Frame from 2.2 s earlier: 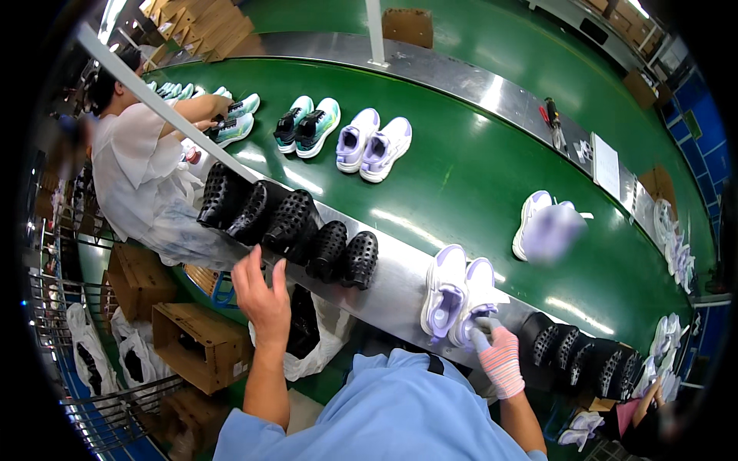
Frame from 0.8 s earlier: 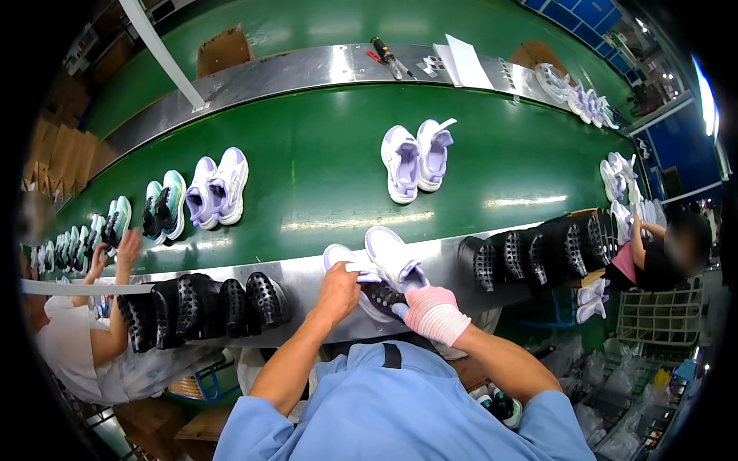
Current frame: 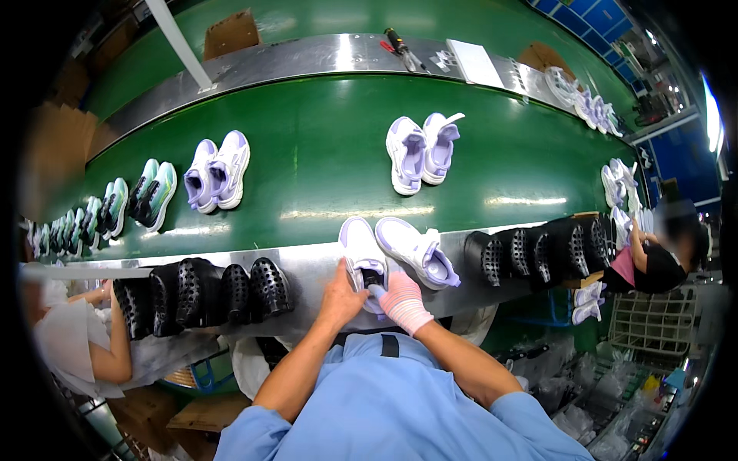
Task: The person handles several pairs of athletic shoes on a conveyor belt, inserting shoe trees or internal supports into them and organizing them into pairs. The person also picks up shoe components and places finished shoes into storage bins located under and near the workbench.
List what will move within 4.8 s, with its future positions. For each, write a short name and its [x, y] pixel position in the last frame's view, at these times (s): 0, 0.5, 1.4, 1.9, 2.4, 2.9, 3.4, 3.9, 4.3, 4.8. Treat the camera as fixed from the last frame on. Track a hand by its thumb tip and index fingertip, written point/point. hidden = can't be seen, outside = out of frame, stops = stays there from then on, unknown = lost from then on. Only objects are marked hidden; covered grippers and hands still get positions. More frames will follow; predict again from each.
white and lavender sneaker: [363, 259] [357, 259] [352, 261] [350, 286] [339, 314] [347, 324] [344, 272] stops
white and lavender sneaker: [415, 251] [415, 251] [415, 251] [415, 251] [415, 251] [415, 251] [408, 261] [402, 257] [401, 253] [383, 262]
left hand: [363, 290]/[345, 258] [354, 287]/[344, 261] [363, 302]/[361, 296] [333, 317]/[317, 294] [326, 332]/[323, 302] [330, 338]/[329, 308] [342, 315]/[326, 302] [384, 287]/[376, 279] [392, 279]/[377, 289] [366, 279]/[363, 288]
right hand: [374, 288]/[387, 284] [369, 277]/[360, 259] [366, 248]/[360, 243] [365, 288]/[363, 280] [363, 318]/[360, 312] [358, 324]/[366, 308] [419, 281]/[431, 276] [404, 282]/[394, 269] [390, 286]/[386, 264] [383, 289]/[390, 293]

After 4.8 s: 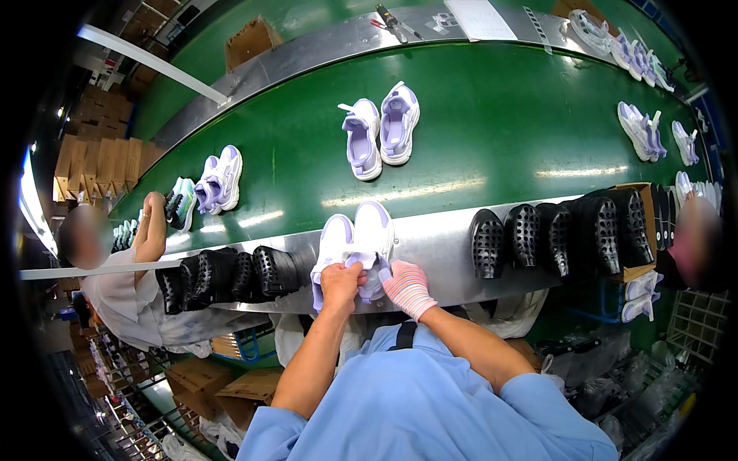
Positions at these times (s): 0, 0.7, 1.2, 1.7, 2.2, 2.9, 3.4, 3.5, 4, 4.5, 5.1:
white and lavender sneaker: [332, 251] [332, 251] [332, 251] [332, 251] [332, 251] [322, 252] [273, 204] [264, 184] [253, 165] stops
white and lavender sneaker: [372, 245] [368, 245] [369, 242] [369, 245] [370, 245] [358, 248] [311, 199] [299, 178] [278, 163] stops
white and lavender sneaker: [363, 138] [363, 138] [363, 138] [363, 138] [363, 138] [363, 138] [335, 140] [334, 142] [371, 156] [348, 249] [356, 257]
white and lavender sneaker: [399, 123] [399, 123] [399, 123] [399, 123] [399, 123] [399, 123] [359, 115] [357, 117] [404, 139] [378, 221] [394, 228]
left hand: [362, 263]/[360, 272] [366, 269]/[365, 281] [370, 266]/[369, 274] [360, 267]/[364, 279] [361, 280]/[348, 272] [354, 306]/[358, 289] [310, 247]/[310, 237] [292, 221]/[295, 211] [337, 201]/[325, 175] [351, 263]/[353, 222] [379, 215]/[376, 205]
right hand: [380, 273]/[392, 277] [383, 249]/[384, 263] [383, 253]/[387, 263] [376, 267]/[379, 274] [390, 277]/[400, 270] [372, 277]/[386, 271] [359, 175]/[362, 169] [362, 171]/[362, 165] [405, 197]/[407, 195] [382, 291]/[380, 268] [542, 270]/[571, 266]

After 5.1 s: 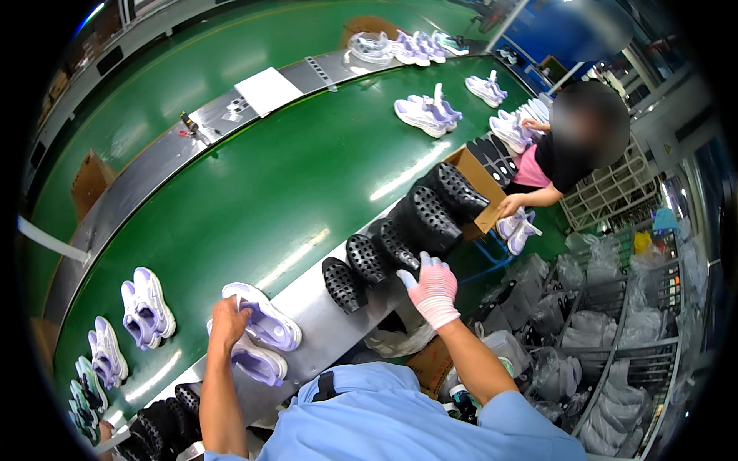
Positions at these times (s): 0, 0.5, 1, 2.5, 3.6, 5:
white and lavender sneaker: [251, 358] [251, 358] [251, 358] [251, 358] [248, 339] [235, 345]
white and lavender sneaker: [264, 316] [299, 328] [299, 328] [284, 294] [278, 315] [272, 317]
black perforated shoe tree: [395, 244] [400, 242] [409, 246] [294, 312] hidden hidden
left hand: [249, 312]/[242, 305] [279, 282]/[268, 257] [380, 243]/[388, 217] [288, 313]/[284, 312] [272, 357]/[251, 353] [252, 361]/[250, 362]
right hand: [401, 274]/[425, 255] [409, 268]/[423, 259] [411, 276]/[425, 264] [301, 326]/[306, 319] [293, 326]/[298, 313] [285, 395]/[306, 380]

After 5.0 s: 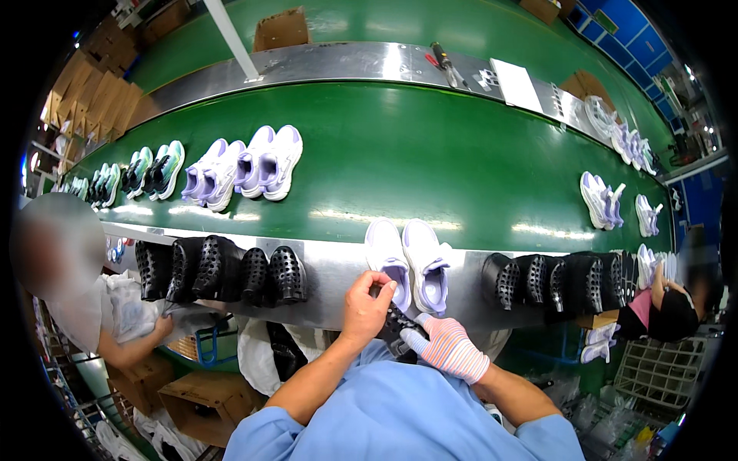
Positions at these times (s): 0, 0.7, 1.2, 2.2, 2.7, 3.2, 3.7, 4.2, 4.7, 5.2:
white and lavender sneaker: [387, 260] [381, 258] [390, 268] [376, 267] [352, 284] stops
black perforated shoe tree: [399, 324] [398, 276] [395, 281] hidden hidden hidden hidden hidden hidden hidden
pair of green and black sneakers: [499, 432] [499, 432] [499, 432] [499, 432] [499, 432] [499, 432] [490, 437] [520, 440] [524, 151] [240, 80]
pair of green and black sneakers: [500, 433] [500, 433] [500, 433] [500, 433] [500, 433] [479, 447] [471, 450] outside [659, 193] [384, 77]
left hand: [392, 284]/[387, 284] [393, 268]/[389, 266] [385, 291]/[369, 262] [363, 293]/[356, 270] [400, 360]/[408, 354] [394, 366]/[402, 362] [468, 424]/[469, 428] [472, 450]/[479, 451] [446, 260]/[448, 226] [258, 126]/[254, 110]
right hand: [402, 334]/[422, 334] [401, 284]/[402, 282] [399, 292]/[416, 282] [421, 265]/[417, 242] [411, 426]/[406, 427] [436, 432]/[439, 443] [434, 430]/[427, 437] outside [619, 307]/[646, 285] [378, 120]/[393, 108]

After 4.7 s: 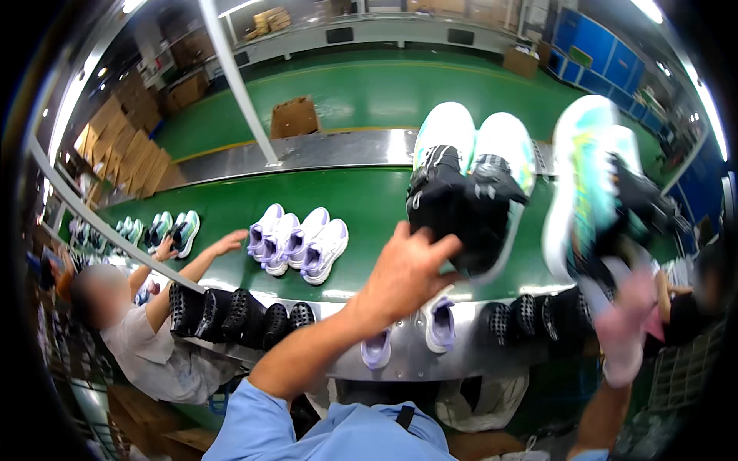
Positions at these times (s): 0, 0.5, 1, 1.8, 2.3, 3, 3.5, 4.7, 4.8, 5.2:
white and lavender sneaker: [306, 239] [306, 239] [306, 239] [360, 226] stops
white and lavender sneaker: [325, 251] [325, 251] [325, 251] [366, 258] stops
white and lavender sneaker: [376, 346] [376, 346] [376, 346] [376, 346] [376, 346] [374, 318] stops
white and lavender sneaker: [439, 323] [439, 323] [439, 323] [439, 323] [437, 317] [434, 310] [424, 308] [425, 307] [424, 309] [423, 315]
pair of green and black sneakers: [470, 190] [287, 166] [218, 225] [181, 242] stops
pair of green and black sneakers: [602, 196] [398, 167] [384, 161] [334, 155] [254, 229] [246, 229] stops
pair of white and lavender sneakers: [272, 239] [272, 239] [272, 239] [315, 211] [319, 221] stops
left hand: [454, 279]/[451, 254] [296, 205]/[291, 192] [229, 254]/[221, 249] [348, 245]/[341, 235] [359, 368]/[357, 357] [369, 342]/[356, 322] [412, 341]/[410, 337] [412, 327]/[412, 323] [409, 333]/[410, 330] [419, 333]/[409, 341]
right hand: [589, 283]/[602, 258] [394, 200]/[405, 189] [390, 196]/[396, 184] [340, 184]/[345, 174] [249, 251]/[250, 246] [444, 332]/[451, 333] [429, 324]/[418, 303] [427, 324]/[420, 310] [426, 324]/[423, 310] [421, 333]/[429, 328]

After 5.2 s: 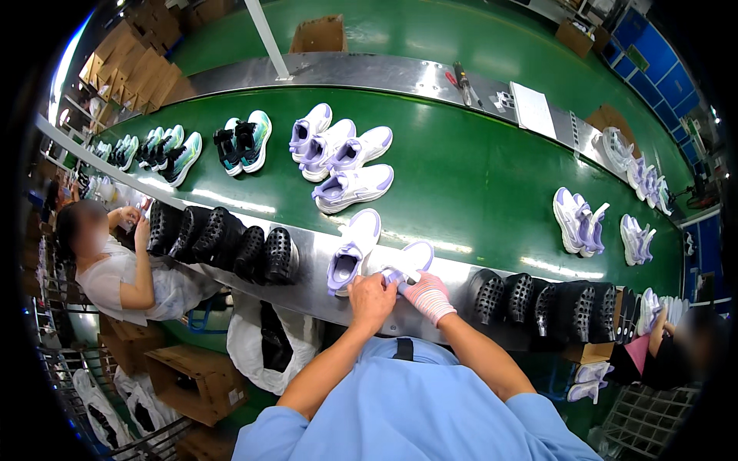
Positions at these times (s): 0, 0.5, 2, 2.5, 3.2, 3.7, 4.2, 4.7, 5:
white and lavender sneaker: [354, 249] [354, 249] [357, 249] [368, 247] [367, 258] [356, 275] [339, 304] [335, 309] [349, 295]
white and lavender sneaker: [405, 265] [407, 267] [394, 281] stops
left hand: [396, 284]/[383, 289] [394, 295]/[380, 295] [349, 284]/[344, 281] [356, 269]/[349, 269] [348, 284]/[337, 270] [331, 312]/[322, 292] [317, 324]/[310, 295] [312, 326]/[307, 298] [330, 320]/[327, 306]
right hand: [400, 283]/[411, 279] [402, 281]/[401, 286] [406, 256]/[397, 239] [372, 256]/[369, 248] [371, 263]/[373, 257] [360, 285]/[359, 276] [346, 298]/[348, 294] [331, 302]/[337, 298] [337, 270]/[344, 263]

